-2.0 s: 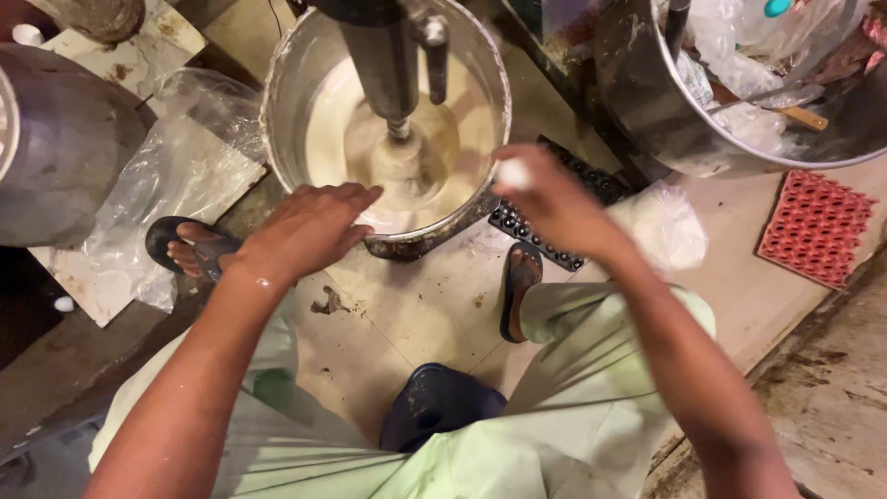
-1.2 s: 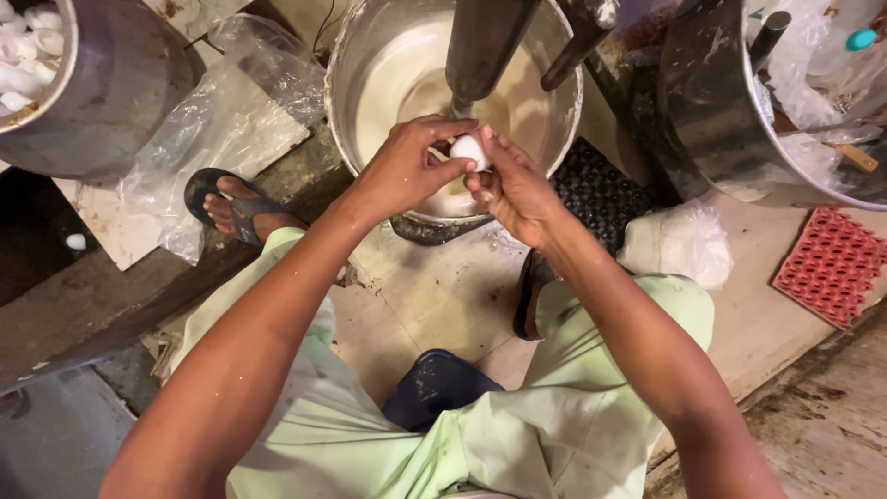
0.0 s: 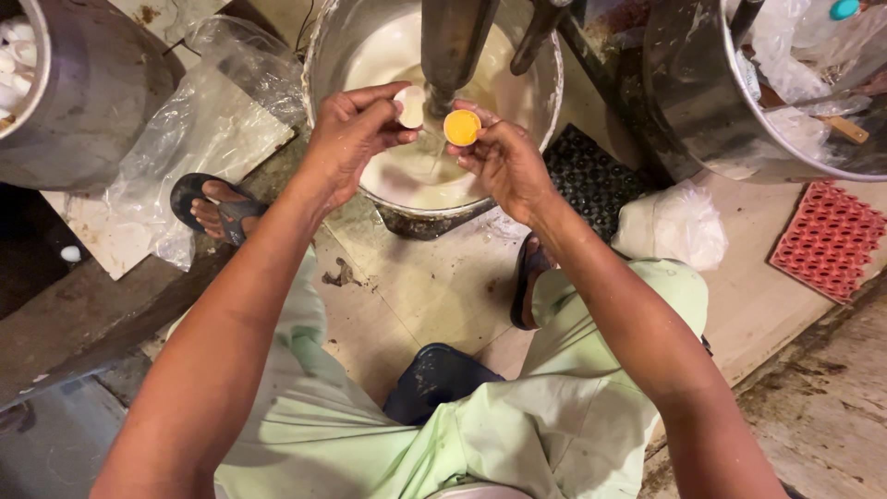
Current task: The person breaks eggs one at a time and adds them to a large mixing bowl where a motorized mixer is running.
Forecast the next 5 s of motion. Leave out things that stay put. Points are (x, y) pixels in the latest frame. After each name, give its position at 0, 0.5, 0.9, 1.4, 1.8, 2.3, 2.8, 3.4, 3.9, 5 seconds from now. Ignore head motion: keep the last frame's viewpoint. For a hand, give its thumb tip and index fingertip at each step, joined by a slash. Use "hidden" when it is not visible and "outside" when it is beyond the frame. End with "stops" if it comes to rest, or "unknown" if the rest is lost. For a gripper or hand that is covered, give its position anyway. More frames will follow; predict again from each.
white egg: (462, 128) (477, 121) (484, 119) (423, 114) (444, 133) (435, 133) hidden hidden hidden hidden
left hand: (397, 104)/(412, 92) (393, 117)/(399, 99) (397, 123)/(402, 96) (413, 126)/(416, 94) (420, 136)/(418, 112) (437, 146)/(432, 115) unknown
right hand: (483, 130)/(458, 108) (477, 142)/(467, 100) (481, 140)/(473, 98) (481, 156)/(479, 108) (462, 161)/(468, 110) (441, 161)/(449, 108) (480, 131)/(496, 85) (714, 105)/(724, 77) (694, 325)/(705, 325) (811, 217)/(806, 212)

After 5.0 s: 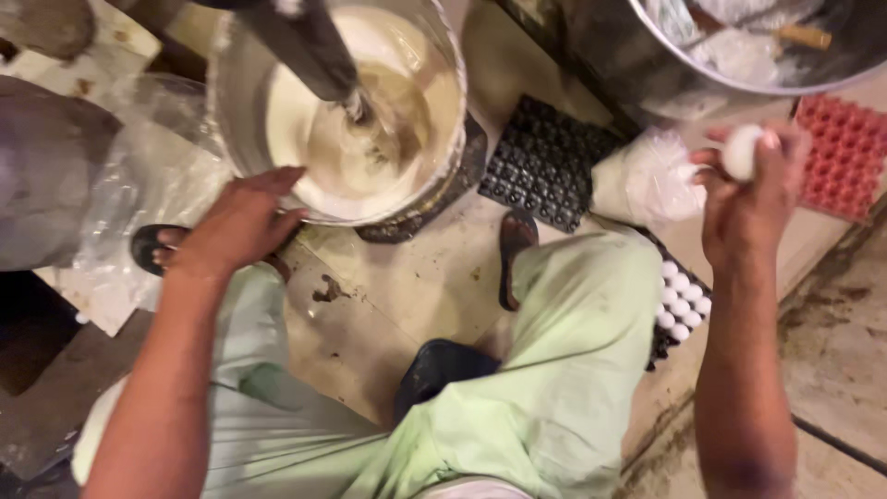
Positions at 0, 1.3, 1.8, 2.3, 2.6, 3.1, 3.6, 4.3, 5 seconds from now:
white egg: (744, 151) (341, 155) (348, 168) (339, 151) (359, 143) (365, 122) (360, 129) (350, 130) (323, 149)
left hand: (303, 216)/(302, 168) (336, 169)/(337, 138) (341, 176)/(340, 149) (308, 151)/(320, 133) (290, 143)/(296, 121) (274, 140)/(272, 109) (260, 134)/(255, 96) (276, 144)/(278, 109) (336, 169)/(332, 122)
right hand: (749, 156)/(745, 151) (346, 165)/(340, 135) (353, 176)/(346, 150) (368, 153)/(346, 135) (377, 146)/(356, 124) (378, 142)/(350, 102) (375, 151)/(346, 119) (366, 154)/(341, 113) (339, 175)/(321, 133)

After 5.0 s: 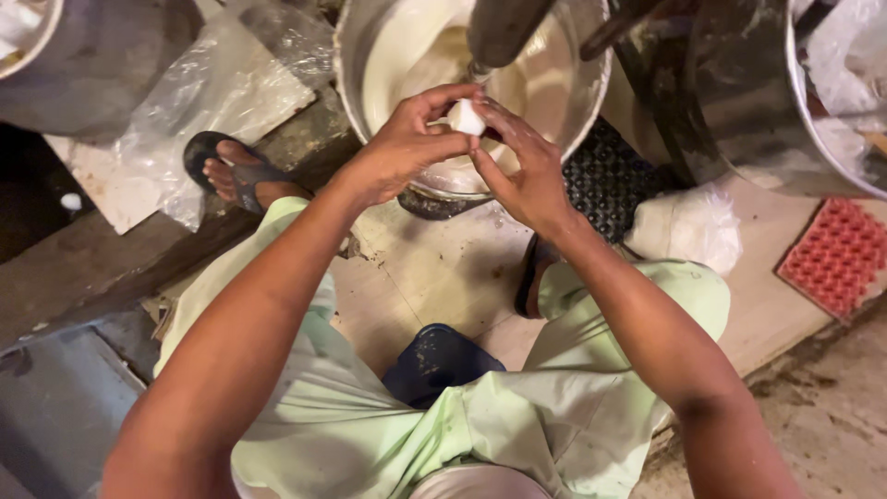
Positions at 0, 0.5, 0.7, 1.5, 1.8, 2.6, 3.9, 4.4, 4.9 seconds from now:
white egg: hidden hidden hidden hidden hidden (658, 343) (544, 131) (523, 119) (521, 121)
left hand: (474, 142)/(479, 93) outside (417, 84)/(413, 58) (458, 151)/(464, 131) (454, 141)/(472, 114) (402, 183)/(425, 154) (497, 159)/(514, 108) (518, 135)/(532, 101) (519, 133)/(525, 100)
right hand: (473, 149)/(478, 102) (528, 136)/(528, 123) (514, 128)/(513, 120) (618, 117)/(616, 106) (815, 190)/(811, 182) (650, 320)/(651, 331) (551, 118)/(537, 115) (532, 128)/(525, 106) (518, 139)/(524, 106)

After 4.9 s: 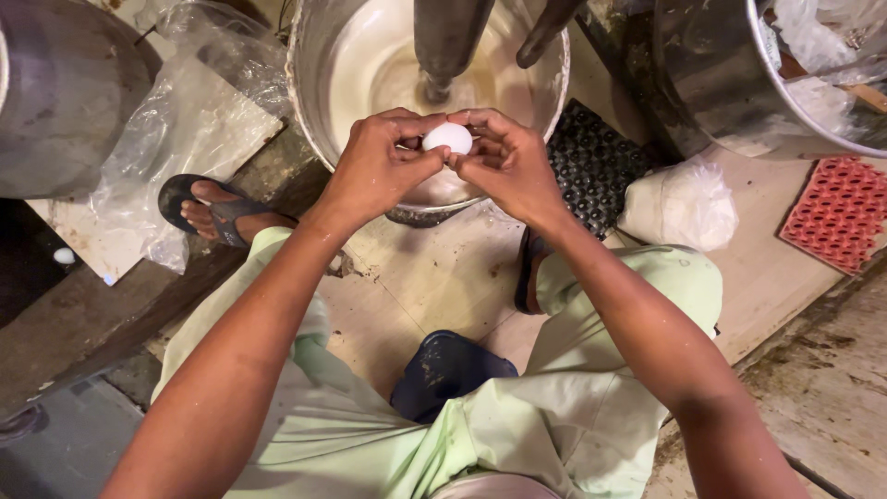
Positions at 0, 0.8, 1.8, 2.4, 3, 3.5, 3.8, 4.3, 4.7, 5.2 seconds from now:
white egg: (448, 140) (445, 137) (460, 127) (474, 119) (473, 120) (473, 128) (475, 130) (438, 128) (345, 74) hidden
left hand: (445, 154)/(449, 117) (434, 144)/(433, 113) (399, 114)/(404, 92) (411, 133)/(410, 99) (409, 134)/(417, 93) (420, 120)/(415, 83) (422, 130)/(416, 98) (438, 138)/(444, 113) (334, 75)/(345, 69) (107, 35)/(102, 19)
right hand: (448, 159)/(450, 123) (464, 141)/(446, 121) (481, 130)/(454, 103) (479, 141)/(466, 96) (478, 143)/(467, 97) (479, 146)/(467, 107) (478, 148)/(468, 104) (452, 147)/(446, 109) (461, 145)/(458, 104) (545, 101)/(544, 75)

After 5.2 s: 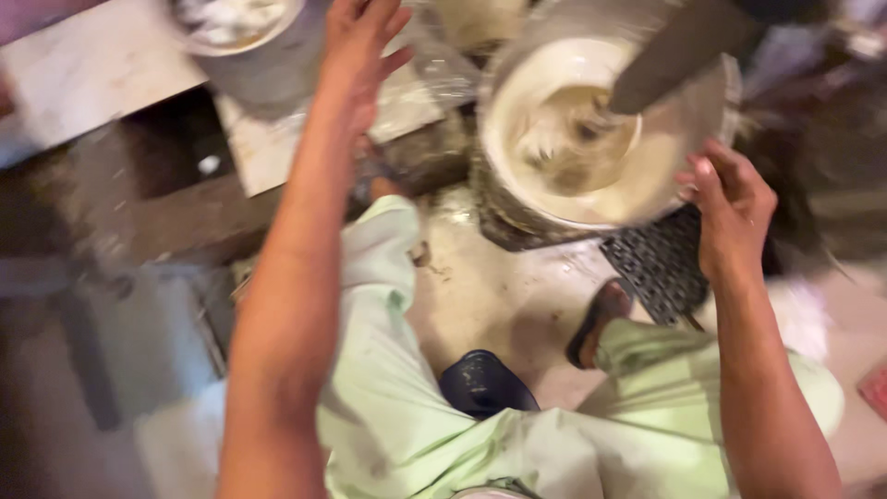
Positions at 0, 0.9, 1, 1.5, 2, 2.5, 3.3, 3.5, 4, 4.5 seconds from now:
white egg: hidden (694, 426) (698, 427) (790, 415) (717, 314) (616, 172) (601, 164) (595, 166) (640, 162) (643, 159)
left hand: (384, 8)/outside (498, 172)/(504, 136) (492, 169)/(497, 132) (548, 174)/(567, 127) (536, 210)/(563, 168) (596, 174)/(602, 133) (591, 158)/(596, 141) (581, 149)/(590, 139) (569, 126)/(581, 109) (558, 109)/(572, 97)
right hand: (701, 170)/(706, 150) (693, 407)/(688, 421) (694, 406)/(692, 416) (827, 421)/(816, 397) (611, 226)/(616, 200) (648, 154)/(608, 165) (603, 171)/(595, 156) (607, 175)/(595, 155) (618, 169)/(628, 137) (619, 169)/(632, 135)

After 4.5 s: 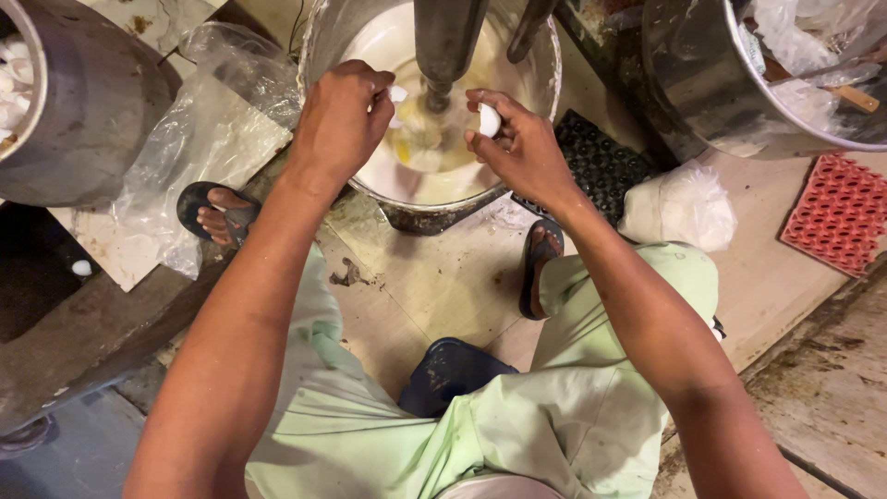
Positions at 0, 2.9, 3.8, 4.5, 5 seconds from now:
white egg: hidden (658, 316) (731, 151) (501, 172) (476, 150)
right hand: (469, 137)/(468, 99) (650, 313)/(656, 321) (710, 167)/(718, 145) (487, 176)/(496, 156) (487, 126)/(474, 135)

